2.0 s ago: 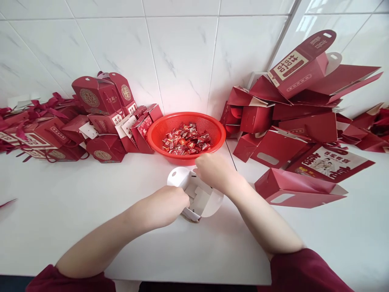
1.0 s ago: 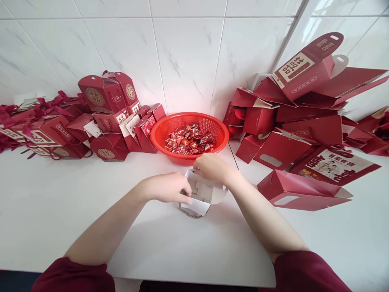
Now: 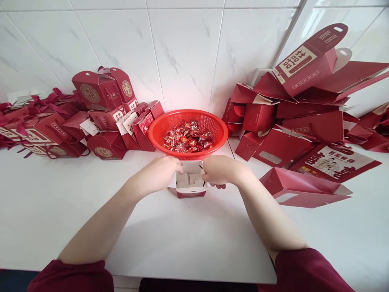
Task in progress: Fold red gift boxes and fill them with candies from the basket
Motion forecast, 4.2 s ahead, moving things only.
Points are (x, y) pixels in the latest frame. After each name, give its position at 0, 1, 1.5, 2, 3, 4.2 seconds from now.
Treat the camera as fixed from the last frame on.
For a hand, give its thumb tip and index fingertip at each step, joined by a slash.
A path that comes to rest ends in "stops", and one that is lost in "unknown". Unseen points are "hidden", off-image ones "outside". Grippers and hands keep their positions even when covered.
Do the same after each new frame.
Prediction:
red gift box with white interior and rope handle: (191, 182) (198, 183) stops
right hand: (211, 178)/(214, 187) (197, 142)/(201, 150) (199, 134)/(201, 132) (198, 143)/(200, 143) (193, 138)/(191, 137) (195, 144)/(191, 135)

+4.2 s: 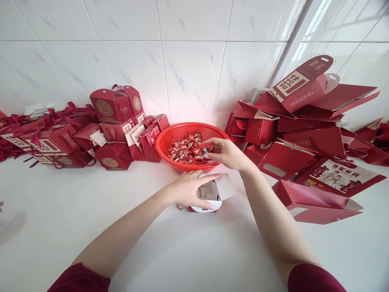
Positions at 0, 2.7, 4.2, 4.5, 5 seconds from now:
red gift box with white interior and rope handle: (207, 194) (208, 202) (207, 194) stops
small dark-wrapped candy: (205, 152) (197, 203) stops
red and white snack packet: hidden hidden (190, 128) (215, 143) (211, 145)
left hand: (214, 209)/(220, 174) (203, 215)/(205, 180) (204, 134)/(196, 128) (220, 159)/(217, 133) (208, 139)/(211, 137)
right hand: (204, 155)/(199, 146) (209, 190)/(207, 198) (223, 136)/(214, 139) (223, 137)/(220, 136) (222, 137)/(217, 142)

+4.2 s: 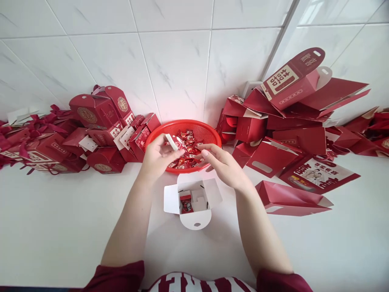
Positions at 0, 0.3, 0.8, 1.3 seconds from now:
red and white snack packet: (172, 144) (196, 159) (192, 160) (195, 157)
left hand: (185, 150)/(179, 141) (199, 177)/(199, 147) (189, 155)/(194, 150) (191, 156)/(188, 162)

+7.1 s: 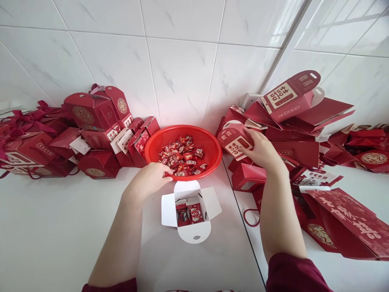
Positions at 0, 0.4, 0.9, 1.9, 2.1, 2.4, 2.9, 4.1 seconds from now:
small candy with white and red wrapper: hidden hidden hidden (181, 160) (184, 150) (193, 156) (191, 163) hidden
left hand: (172, 177)/(172, 182) (172, 177)/(173, 181) (169, 178)/(173, 181) (170, 178)/(173, 180) (174, 174)/(177, 175) (186, 164)/(185, 165) (188, 162)/(188, 166) (182, 189)/(185, 182)
right hand: (240, 147)/(244, 128) (233, 144)/(233, 130) (189, 175)/(181, 167) (182, 164)/(183, 164) (181, 153)/(186, 157) (189, 162)/(188, 158) (197, 158)/(197, 162) unknown

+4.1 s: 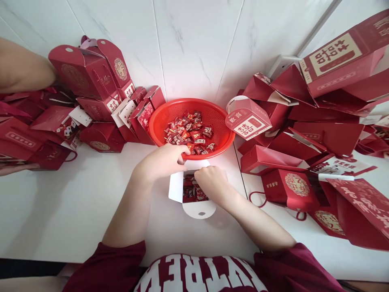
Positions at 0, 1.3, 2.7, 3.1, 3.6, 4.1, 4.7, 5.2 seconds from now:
red gift box with white interior and rope handle: (195, 190) (195, 190) (206, 203) (204, 202) (208, 202) (200, 202) (85, 124) (86, 126)
left hand: (187, 167)/(191, 160) (196, 173)/(194, 174) (205, 194)/(219, 182) (208, 200)/(214, 183) (203, 197)/(214, 182) (195, 211)/(206, 184) (87, 118)/(65, 100) (102, 121)/(71, 101)

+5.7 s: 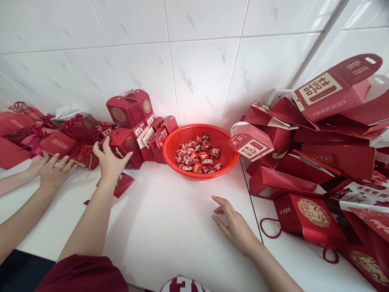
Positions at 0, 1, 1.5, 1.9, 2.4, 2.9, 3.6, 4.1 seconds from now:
small red gift box with double-happiness label: (251, 143) (251, 143) (251, 143) (251, 143) (245, 137) (250, 165) (214, 198) (212, 206)
right hand: (217, 217)/(213, 200) (215, 218)/(208, 204) (216, 221)/(207, 208) (215, 201)/(207, 196) (244, 145)/(243, 129) (260, 160)/(261, 163) (223, 217)/(226, 218) (217, 192)/(209, 195)

